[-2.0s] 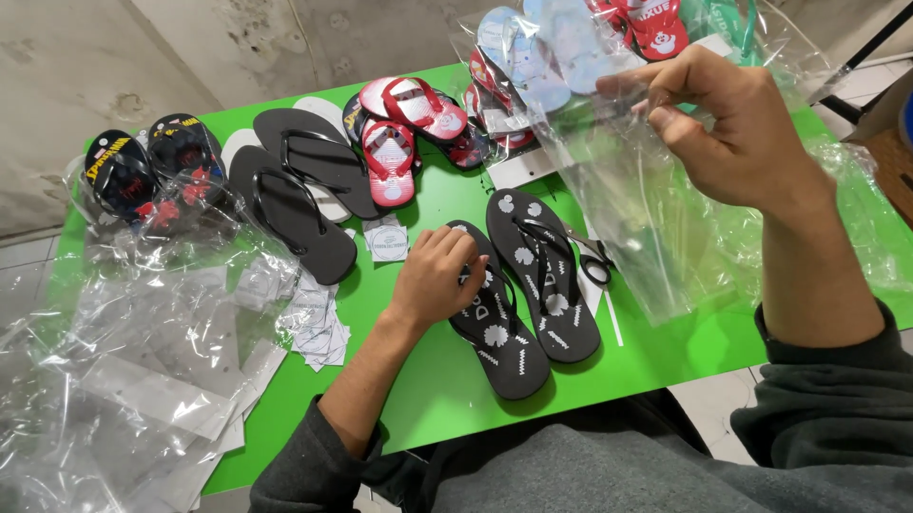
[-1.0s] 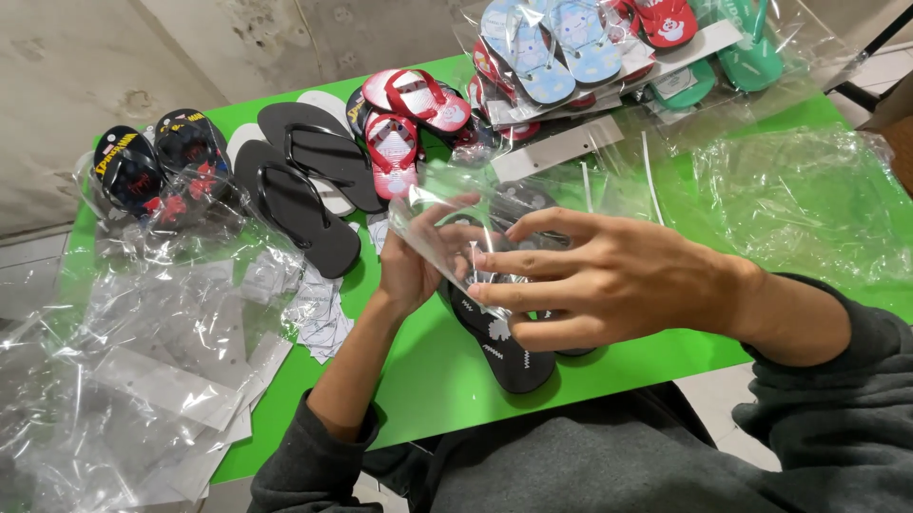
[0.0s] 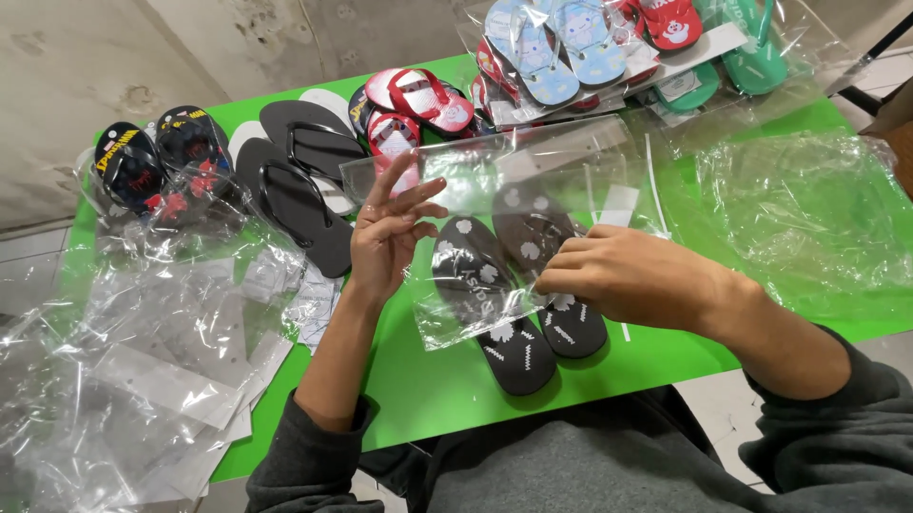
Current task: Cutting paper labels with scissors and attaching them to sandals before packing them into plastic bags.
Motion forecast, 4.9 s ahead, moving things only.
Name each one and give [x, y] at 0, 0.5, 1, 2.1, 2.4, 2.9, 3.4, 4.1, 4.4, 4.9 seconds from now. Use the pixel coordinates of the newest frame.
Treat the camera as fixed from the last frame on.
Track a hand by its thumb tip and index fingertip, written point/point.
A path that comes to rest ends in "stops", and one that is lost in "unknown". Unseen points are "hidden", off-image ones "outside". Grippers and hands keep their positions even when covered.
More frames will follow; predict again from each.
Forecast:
clear plastic bag: [492, 228] [486, 224] [479, 219] [505, 196] [507, 191] [531, 196] [535, 185] [515, 185] stops
left hand: [409, 220]/[405, 155] [404, 212]/[399, 157] [393, 204]/[381, 155] [419, 198]/[391, 157] [417, 200]/[391, 161] [424, 222]/[428, 164] [460, 230]/[455, 198] [442, 216]/[431, 186] stops
right hand: [578, 284]/[557, 290] [594, 204]/[604, 172] [599, 200]/[599, 181] [621, 172]/[603, 153] [642, 156]/[627, 159] [669, 124]/[673, 136] [702, 127]/[700, 121] [638, 158]/[664, 160] [643, 154]/[663, 166] [656, 161]/[653, 157]

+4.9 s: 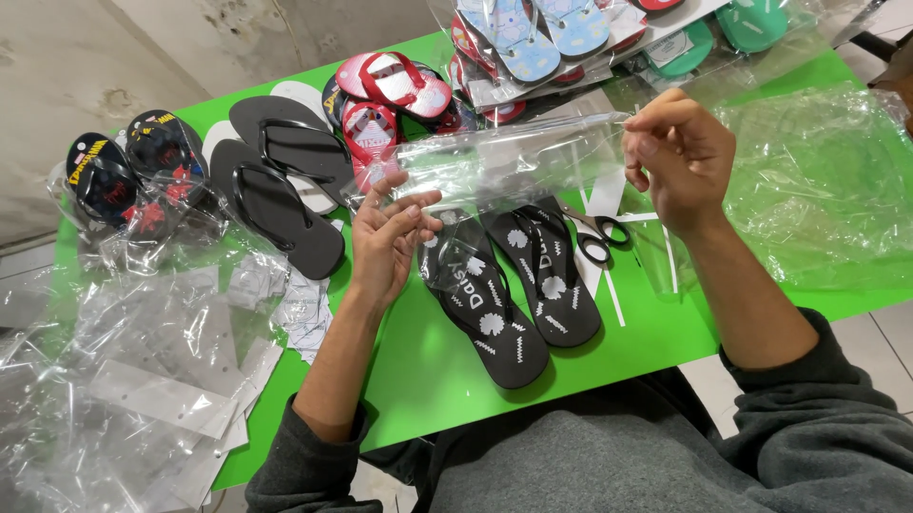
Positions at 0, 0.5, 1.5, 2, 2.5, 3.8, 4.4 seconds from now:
clear plastic bag: [496, 171] [490, 170] [482, 172] [504, 178] [495, 164] [479, 173] [476, 175]
clear plastic bag: hidden hidden hidden [619, 129] [458, 2] [505, 66] [505, 66]
left hand: [420, 210]/[406, 179] [420, 209]/[406, 178] [404, 201]/[378, 159] [440, 220]/[423, 164] [393, 194]/[394, 163] [385, 192]/[332, 172] [377, 211]/[391, 205]
right hand: [640, 136]/[636, 133] [617, 149]/[628, 142] [626, 155]/[576, 141] [685, 16]/outside [470, 36]/[468, 33] [588, 143]/[569, 130] [582, 176]/[577, 138]

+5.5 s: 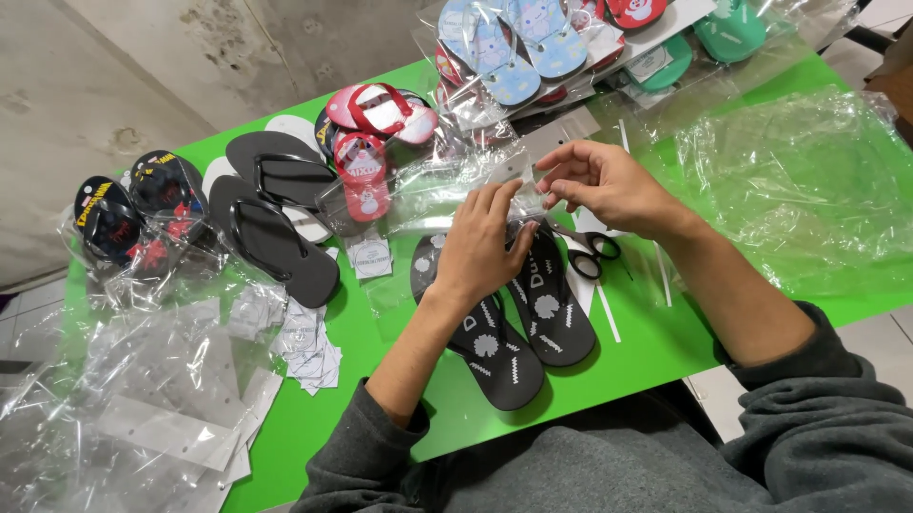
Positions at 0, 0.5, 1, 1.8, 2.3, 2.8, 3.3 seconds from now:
left hand: [534, 223]/[522, 181] [537, 213]/[525, 199] [532, 226]/[532, 206] [525, 230]/[522, 229] [531, 226]/[528, 227] [533, 230]/[529, 232] [534, 235]/[524, 240]
right hand: [554, 186]/[540, 167] [535, 207]/[531, 179] [533, 195]/[537, 172] [533, 198]/[540, 173] [534, 211]/[541, 176] [536, 213]/[540, 180] [543, 217]/[549, 191]

